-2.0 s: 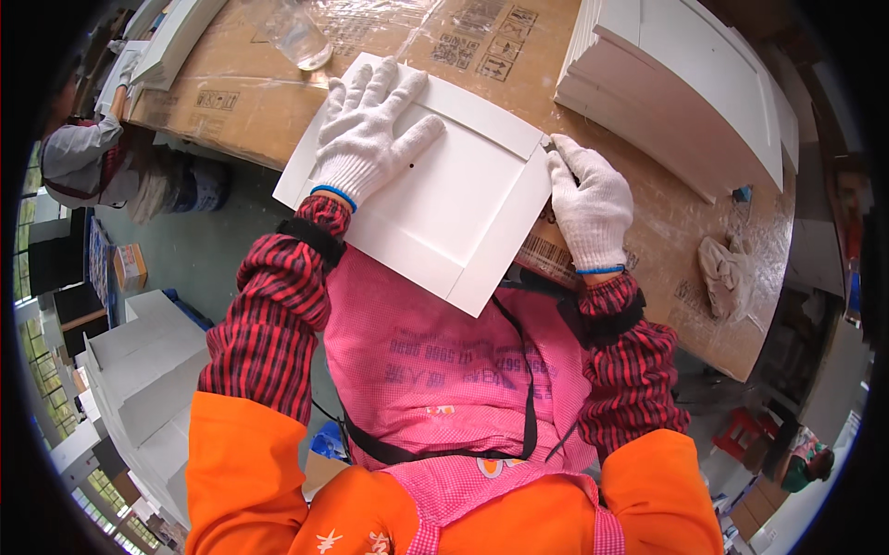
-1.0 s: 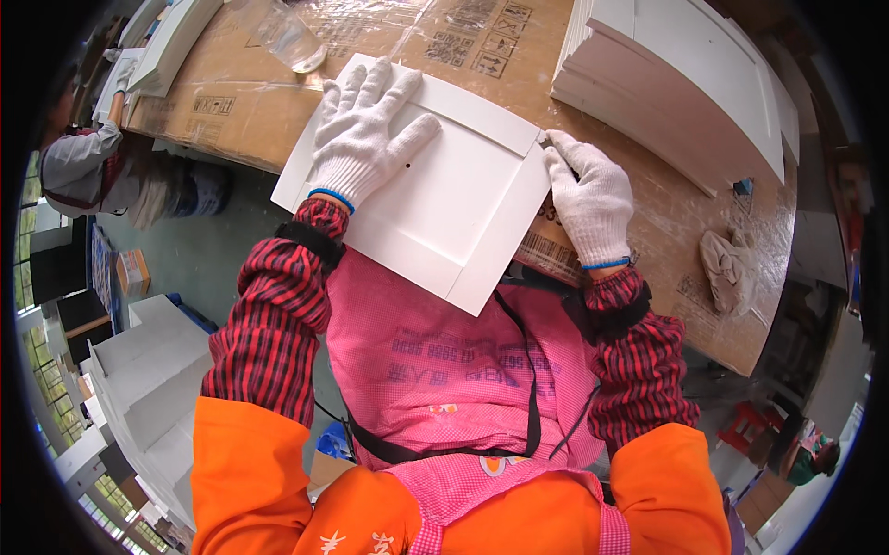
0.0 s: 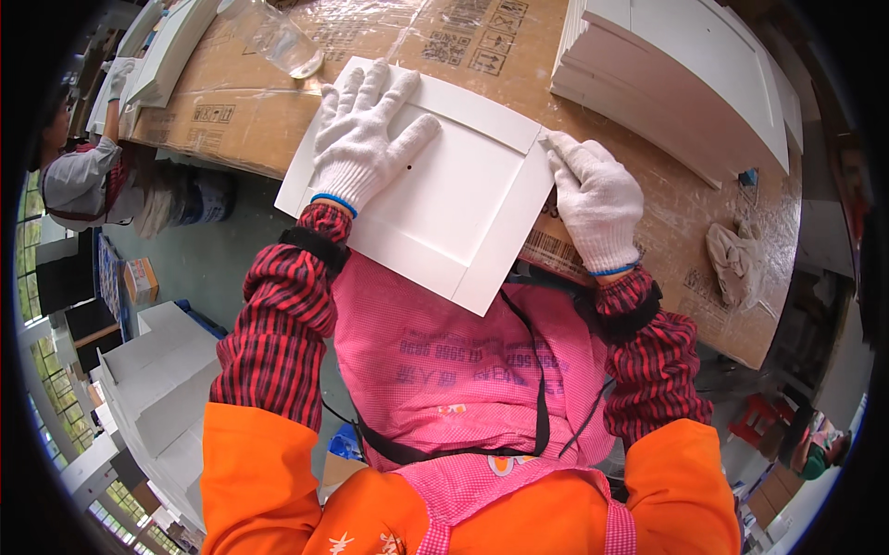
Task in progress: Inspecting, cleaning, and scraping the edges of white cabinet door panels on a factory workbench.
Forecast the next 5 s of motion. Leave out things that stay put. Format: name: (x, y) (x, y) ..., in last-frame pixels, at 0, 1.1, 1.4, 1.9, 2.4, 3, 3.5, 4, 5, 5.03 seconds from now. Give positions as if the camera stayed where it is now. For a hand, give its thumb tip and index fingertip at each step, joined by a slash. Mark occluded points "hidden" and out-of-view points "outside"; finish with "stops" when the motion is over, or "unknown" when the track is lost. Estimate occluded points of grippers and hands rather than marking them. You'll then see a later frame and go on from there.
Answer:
small metal scraper blade: (545, 140) (540, 144) (547, 138) (552, 135) (561, 130) (544, 129) (529, 171) (547, 139) (539, 158) (534, 159)
right hand: (554, 155)/(554, 135) (555, 166)/(543, 139) (556, 155)/(551, 131) (553, 152)/(553, 129) (561, 148)/(558, 125) (556, 149)/(545, 128) (548, 183)/(536, 156) (565, 164)/(552, 140) (559, 164)/(548, 141) (558, 166)/(546, 144)

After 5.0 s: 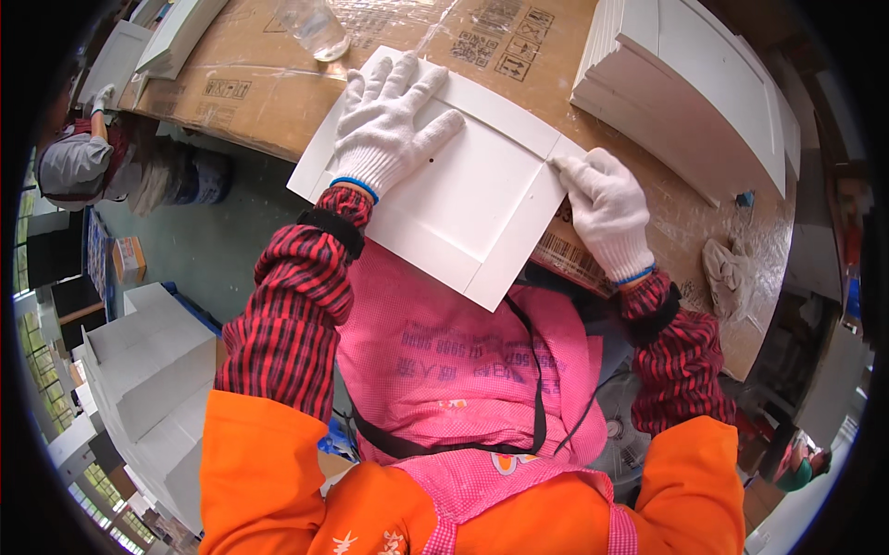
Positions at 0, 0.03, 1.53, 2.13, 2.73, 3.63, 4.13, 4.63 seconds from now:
small metal scraper blade: (554, 164) (550, 163) (498, 275) (530, 230) (616, 135) (503, 250) (514, 231) (484, 285)
right hand: (573, 170)/(564, 148) (571, 172)/(562, 151) (524, 275)/(510, 267) (552, 243)/(533, 223) (607, 152)/(600, 138) (527, 251)/(509, 235) (528, 252)/(512, 230) (517, 291)/(486, 273)

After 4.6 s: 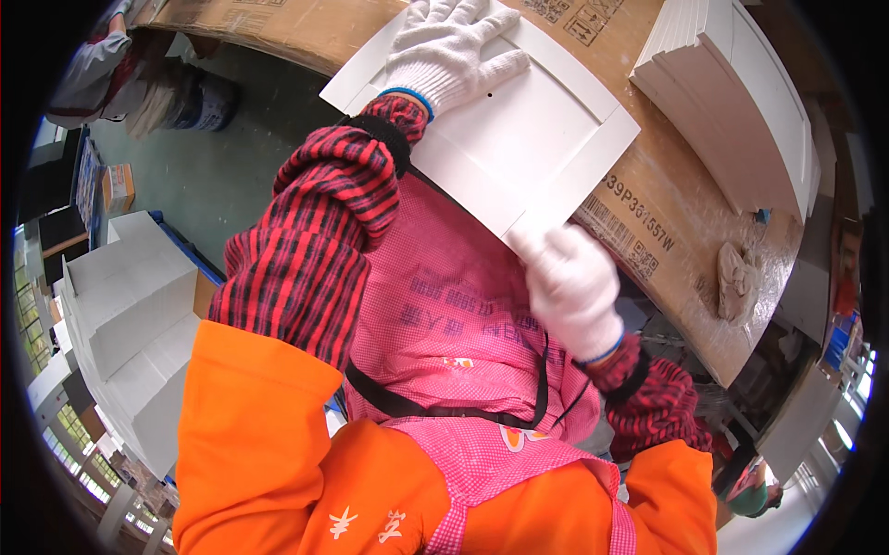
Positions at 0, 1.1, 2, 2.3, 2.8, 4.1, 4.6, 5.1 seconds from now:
white cabinet door panel: (488, 107) (486, 107) (489, 107) (482, 107) (487, 104) (555, 220) (586, 226) (590, 242)
small metal scraper blade: (513, 239) (520, 233) (596, 140) (545, 188) (498, 242) (606, 241) (605, 250) (602, 268)
left hand: (514, 56)/(501, 11) (512, 58)/(499, 13) (513, 56)/(498, 13) (507, 59)/(495, 16) (513, 55)/(501, 9) (478, 320)/(468, 207) (529, 343)/(498, 234) (538, 366)/(509, 261)
right hand: (544, 251)/(518, 226) (551, 249)/(526, 222) (606, 170)/(596, 139) (567, 195)/(556, 171) (528, 250)/(513, 235) (615, 249)/(614, 241) (611, 264)/(612, 254) (610, 283)/(612, 275)

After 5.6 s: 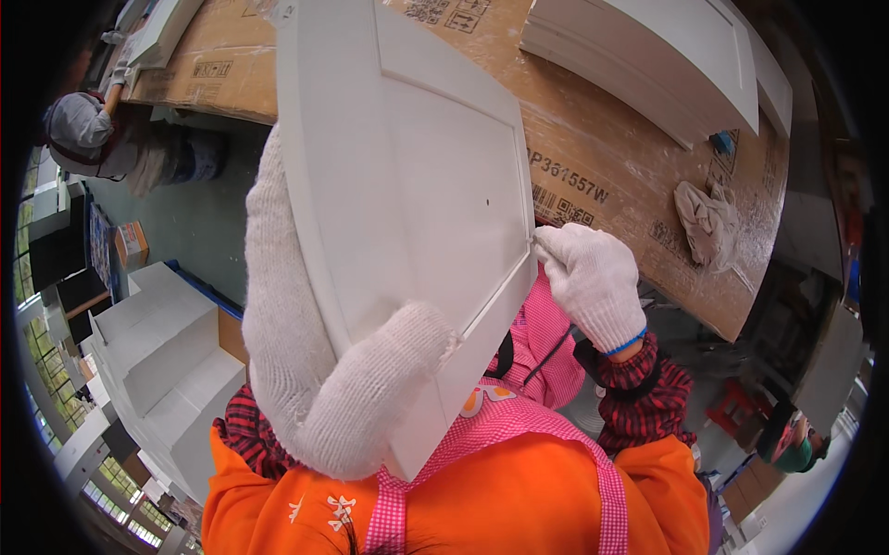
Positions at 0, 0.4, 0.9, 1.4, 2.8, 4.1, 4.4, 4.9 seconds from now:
white cabinet door panel: (447, 208) (448, 209) (442, 214) (415, 204) (416, 205) (419, 200) (418, 190) (435, 192)
small metal scraper blade: (533, 240) (533, 253) (532, 252) (530, 231) (535, 124) (586, 194) (529, 217) (573, 184)
left hand: (385, 297)/(375, 229) (363, 279)/(354, 217) (316, 247)/(313, 196) (308, 240)/(306, 189) (305, 264)/(304, 215) (322, 300)/(324, 250) (324, 307)/(326, 259) (334, 329)/(338, 283)
right hand: (542, 254)/(541, 243) (542, 263)/(542, 253) (537, 265)/(538, 252) (533, 248)/(535, 231) (540, 139)/(539, 124) (563, 218)/(554, 206) (525, 234)/(534, 211) (570, 144)/(557, 143)

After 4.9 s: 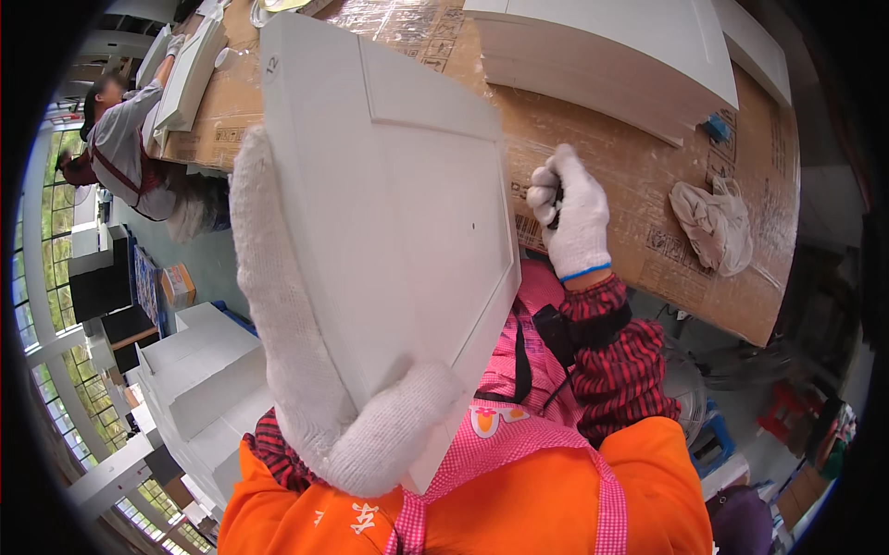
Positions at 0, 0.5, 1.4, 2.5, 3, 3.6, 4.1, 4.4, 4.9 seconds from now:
white cabinet door panel: (428, 230) (418, 231) (404, 228) (409, 233) (409, 223) (471, 214) (468, 213) stops
small metal scraper blade: (556, 205) (528, 237) (539, 191) (506, 143) (568, 210) (557, 228) (508, 272) (520, 261) (505, 251)
left hand: (345, 357)/(347, 318) (348, 371)/(351, 332) (336, 366)/(342, 328) (343, 385)/(351, 351) (306, 262)/(317, 228) (388, 245)/(405, 234) (386, 239)/(407, 227) (380, 238)/(404, 227) (378, 239)/(404, 226)
right hand: (545, 166)/(534, 167) (511, 248)/(516, 231) (529, 153)/(526, 147) (481, 165)/(488, 152) (562, 157)/(544, 171) (556, 244)/(558, 215) (524, 278)/(520, 247) (530, 274)/(524, 243) (514, 270)/(502, 246)

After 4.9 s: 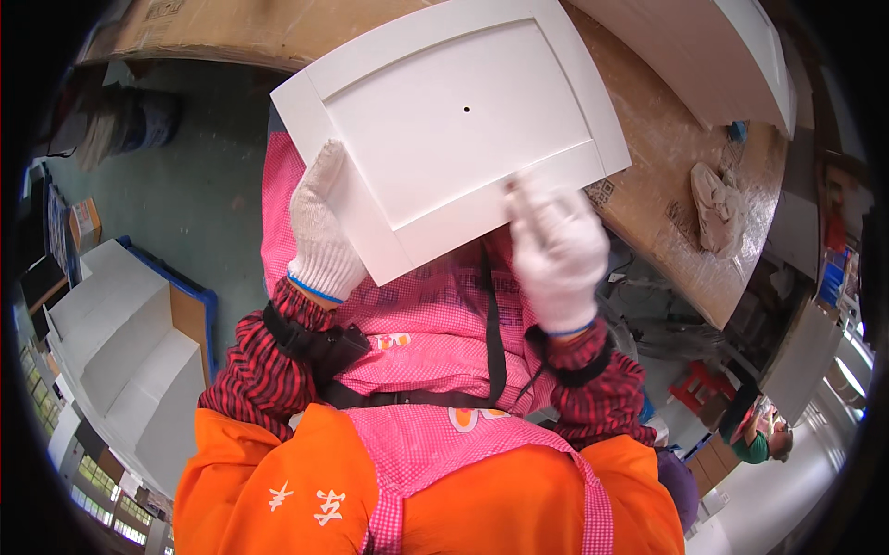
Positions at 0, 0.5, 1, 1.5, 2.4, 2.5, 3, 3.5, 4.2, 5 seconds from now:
white cabinet door panel: (460, 119) (480, 111) (485, 110) (485, 110) (485, 112) (481, 110) (476, 108) (470, 109) (374, 78) (442, 55)
small metal scraper blade: (513, 186) (577, 155) (465, 211) (528, 173) (433, 255) (529, 164) (574, 129) (615, 126) (542, 223) (503, 166)
left hand: (330, 144)/(366, 131) (362, 138)/(393, 128) (373, 138)/(404, 125) (379, 138)/(403, 128) (366, 145)/(399, 127) (366, 146)/(398, 130) (361, 147)/(394, 131) (358, 146)/(389, 130) (307, 151)/(344, 124) (379, 168)/(362, 109)
right hand: (518, 212)/(513, 178) (556, 178)/(562, 147) (486, 219)/(487, 183) (510, 204)/(517, 166) (499, 220)/(491, 184) (536, 192)/(530, 156) (564, 159)/(560, 135) (611, 146)/(610, 121) (538, 242)/(539, 206) (516, 198)/(501, 148)

